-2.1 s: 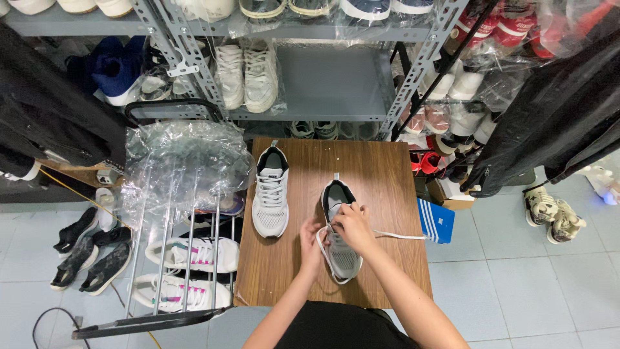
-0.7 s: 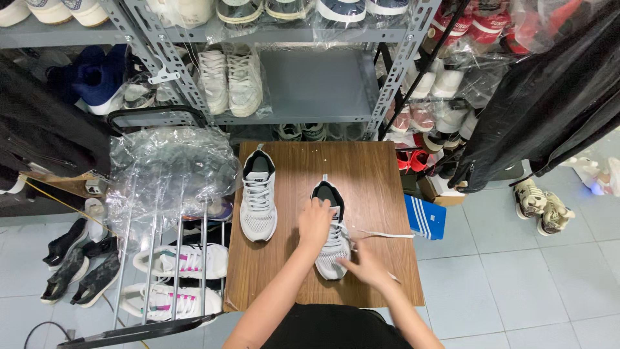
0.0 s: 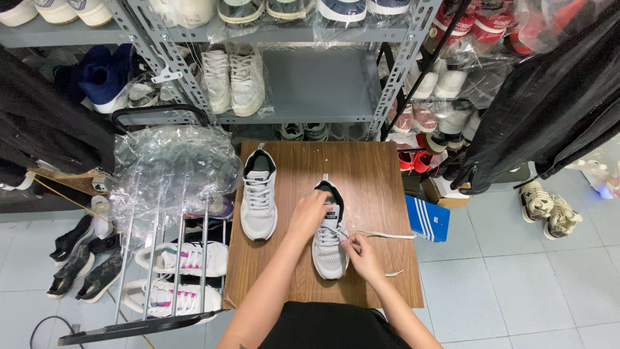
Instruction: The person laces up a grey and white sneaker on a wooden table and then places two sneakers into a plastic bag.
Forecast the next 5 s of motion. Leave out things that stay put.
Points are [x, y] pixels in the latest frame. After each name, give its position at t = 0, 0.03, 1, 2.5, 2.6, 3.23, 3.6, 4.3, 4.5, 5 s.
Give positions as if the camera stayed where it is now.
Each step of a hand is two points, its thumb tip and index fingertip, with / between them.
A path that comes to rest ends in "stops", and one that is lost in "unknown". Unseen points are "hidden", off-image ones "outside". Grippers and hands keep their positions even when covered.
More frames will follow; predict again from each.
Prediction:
white shoelace: [338, 233] [338, 232] [330, 226] [331, 229] [331, 229] [337, 235] [338, 235] [329, 229] [324, 220] [327, 221]
left hand: [332, 208]/[331, 201] [336, 212]/[335, 203] [228, 211]/[219, 209] [329, 247]/[330, 250] [330, 248]/[330, 252] [333, 224]/[335, 216] [338, 222]/[339, 216] [316, 212]/[317, 211] [279, 207]/[281, 202] [301, 215]/[300, 207]
right hand: [344, 242]/[346, 244] [344, 243]/[346, 245] [380, 225]/[379, 232] [354, 218]/[353, 216] [353, 217]/[352, 215] [350, 219]/[353, 217] [350, 220]/[355, 215] [351, 217]/[346, 209] [350, 219]/[346, 208] [342, 210]/[344, 206]

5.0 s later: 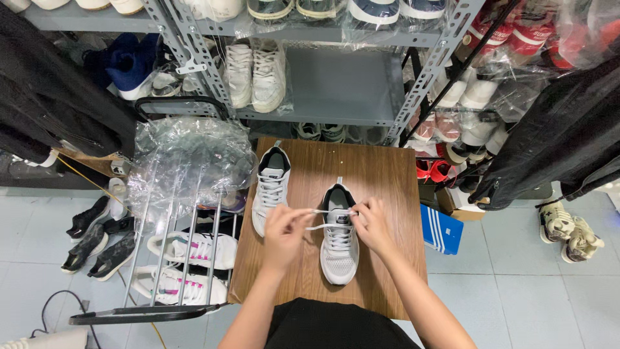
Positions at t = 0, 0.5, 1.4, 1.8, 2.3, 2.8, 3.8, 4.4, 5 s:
white shoelace: [336, 226] [337, 231] [333, 232] [335, 234] [332, 237] [321, 243] [330, 242] stops
left hand: [312, 218]/[311, 210] [308, 231]/[308, 226] [291, 224]/[292, 213] [301, 222]/[301, 214] [307, 229]/[310, 220] [315, 226]/[316, 222] [326, 223]/[327, 220] [323, 227]/[324, 223] [319, 219]/[321, 215]
right hand: [352, 215]/[355, 211] [391, 247]/[392, 248] [345, 233]/[352, 237] [362, 235]/[355, 244] [316, 289]/[315, 277] [328, 227]/[334, 227] [334, 227]/[334, 222] [334, 232]/[325, 221] [332, 222]/[332, 219]

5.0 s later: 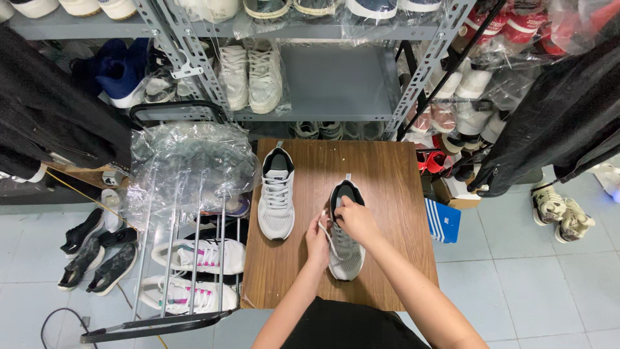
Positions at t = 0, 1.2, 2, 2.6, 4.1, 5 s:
white shoelace: [336, 241] [355, 225] [361, 227] [351, 232] [352, 228] [358, 233]
left hand: [324, 218]/[326, 213] [345, 210]/[341, 197] [350, 211]/[350, 200] [342, 216]/[336, 215] [352, 234]/[352, 236] [358, 216]/[358, 212]
right hand: [339, 220]/[339, 217] [434, 215]/[431, 222] [448, 231]/[443, 241] [414, 253]/[421, 258] [381, 215]/[383, 212] [368, 213]/[372, 208]

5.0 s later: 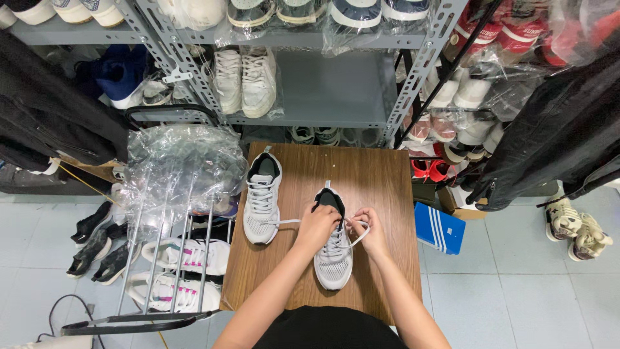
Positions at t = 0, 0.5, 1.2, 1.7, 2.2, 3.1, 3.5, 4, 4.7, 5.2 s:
white shoelace: [339, 240] [339, 240] [324, 224] [325, 228] [321, 229] [314, 237] [314, 236] [318, 236] [318, 241] [324, 232]
left hand: [338, 223]/[339, 219] [338, 223]/[339, 220] [288, 195]/[288, 193] [303, 227]/[301, 209] [286, 215]/[285, 209] [299, 223]/[300, 216] [307, 218]/[309, 217] [311, 217]/[312, 216] [312, 217]/[314, 214] [309, 221]/[313, 211]
right hand: [352, 220]/[357, 215] [348, 215]/[354, 209] [348, 227]/[345, 215] [367, 217]/[359, 221] [349, 241]/[351, 236] [311, 248]/[316, 250] [316, 215]/[318, 215] [322, 217]/[322, 219] [321, 217]/[321, 214] [333, 206]/[335, 207]

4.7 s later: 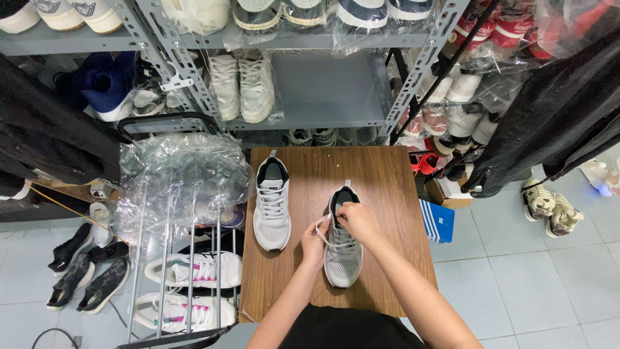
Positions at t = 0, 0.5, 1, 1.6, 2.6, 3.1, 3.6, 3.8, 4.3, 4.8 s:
white shoelace: [337, 242] [344, 233] [346, 228] [344, 238] [349, 238] [347, 244] [348, 244] [347, 242] [345, 237] [347, 220]
left hand: [327, 219]/[328, 216] [330, 224]/[332, 213] [333, 220]/[331, 212] [334, 214]/[330, 216] [353, 220]/[350, 220] [348, 237]/[353, 230] [347, 237]/[347, 225] [341, 231]/[339, 223] [336, 214]/[336, 207] [319, 245]/[309, 233]
right hand: [339, 219]/[339, 216] [351, 207]/[352, 208] [374, 182]/[371, 185] [350, 225]/[354, 219] [367, 216]/[364, 221] [349, 199]/[348, 204] [340, 217]/[341, 215] [340, 216]/[347, 218] [350, 218]/[351, 217] [365, 206]/[360, 207]

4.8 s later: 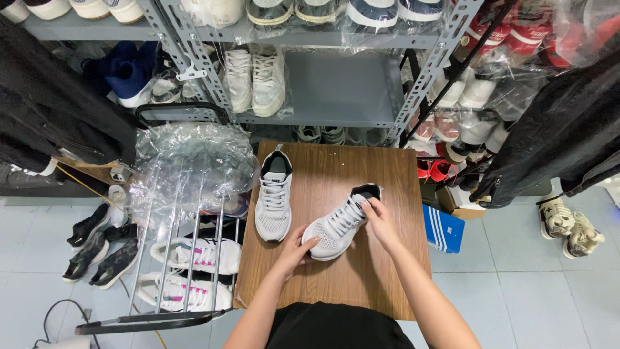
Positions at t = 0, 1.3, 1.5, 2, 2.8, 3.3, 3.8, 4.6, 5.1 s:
grey and white sneaker: [339, 226] [309, 207] [306, 206] [307, 209] [380, 263] [392, 286] [388, 284] [367, 283] [355, 291]
grey and white sneaker: [274, 197] [270, 199] [270, 199] [267, 198] [389, 225] [417, 252] [413, 252] [385, 242] [361, 251]
white shoelace: [344, 218] [308, 206] [306, 206] [306, 206] [376, 258] [390, 281] [387, 279] [368, 282] [352, 289]
clear plastic bag: hidden hidden hidden hidden [300, 152] [349, 141] [319, 169] [320, 177] [317, 185]
left hand: [315, 241]/[307, 230] [289, 248]/[259, 223] [278, 246]/[259, 222] [251, 223]/[244, 204] [331, 190]/[334, 164] [295, 172]/[281, 152] [315, 197]/[313, 186] [317, 222]/[312, 216] [334, 236]/[326, 217]
right hand: [364, 205]/[358, 206] [323, 218]/[326, 204] [331, 187]/[323, 171] [298, 177]/[290, 177] [408, 252]/[414, 245] [425, 284]/[433, 278] [422, 284]/[430, 277] [403, 276]/[409, 269] [402, 251]/[419, 239]

